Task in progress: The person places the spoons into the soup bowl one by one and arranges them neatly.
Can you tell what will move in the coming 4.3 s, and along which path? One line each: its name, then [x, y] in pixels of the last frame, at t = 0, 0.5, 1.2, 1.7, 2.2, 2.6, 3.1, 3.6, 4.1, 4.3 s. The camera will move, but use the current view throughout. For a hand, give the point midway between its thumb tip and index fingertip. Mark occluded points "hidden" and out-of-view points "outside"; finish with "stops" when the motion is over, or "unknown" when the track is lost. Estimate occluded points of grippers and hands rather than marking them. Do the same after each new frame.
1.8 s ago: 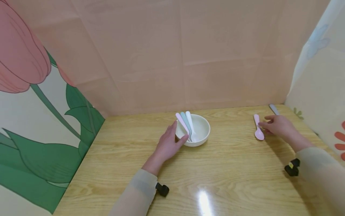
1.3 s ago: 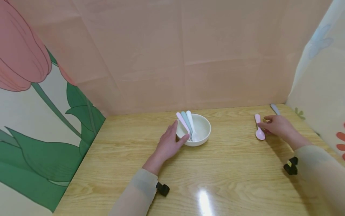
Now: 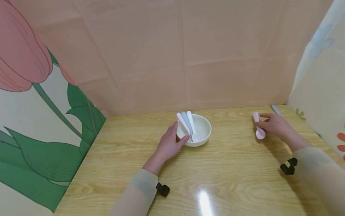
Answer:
pink plastic spoon: [258, 126] [252, 121] [236, 116] [224, 114] [213, 114] [208, 116] [202, 119] [200, 120] [197, 123] [196, 123]
right hand: [266, 119] [257, 113] [241, 108] [229, 106] [219, 107] [213, 108] [208, 111] [206, 111] [203, 112] [202, 113]

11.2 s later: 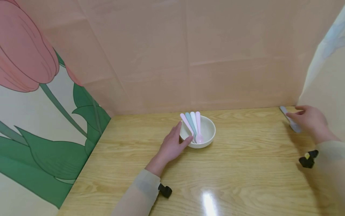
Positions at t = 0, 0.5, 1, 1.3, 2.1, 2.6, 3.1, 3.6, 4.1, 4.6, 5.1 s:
gray-blue plastic spoon: [290, 120] [290, 119] [289, 119] [288, 120] [290, 121] [289, 121] [290, 122] [288, 122] [274, 117] [258, 112] [240, 111]
right hand: [300, 111] [302, 115] [300, 116] [299, 117] [300, 117] [297, 117] [299, 117] [297, 118] [284, 112] [266, 104] [249, 102]

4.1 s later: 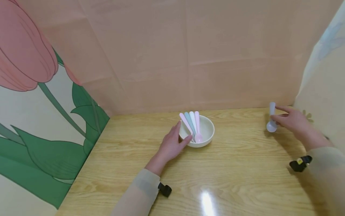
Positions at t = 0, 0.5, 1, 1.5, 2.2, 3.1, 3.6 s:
gray-blue plastic spoon: [272, 117] [256, 112] [238, 111] [223, 112] [208, 116] [204, 120] [202, 124]
right hand: [281, 112] [264, 104] [247, 102] [232, 102] [217, 106] [212, 111] [210, 115]

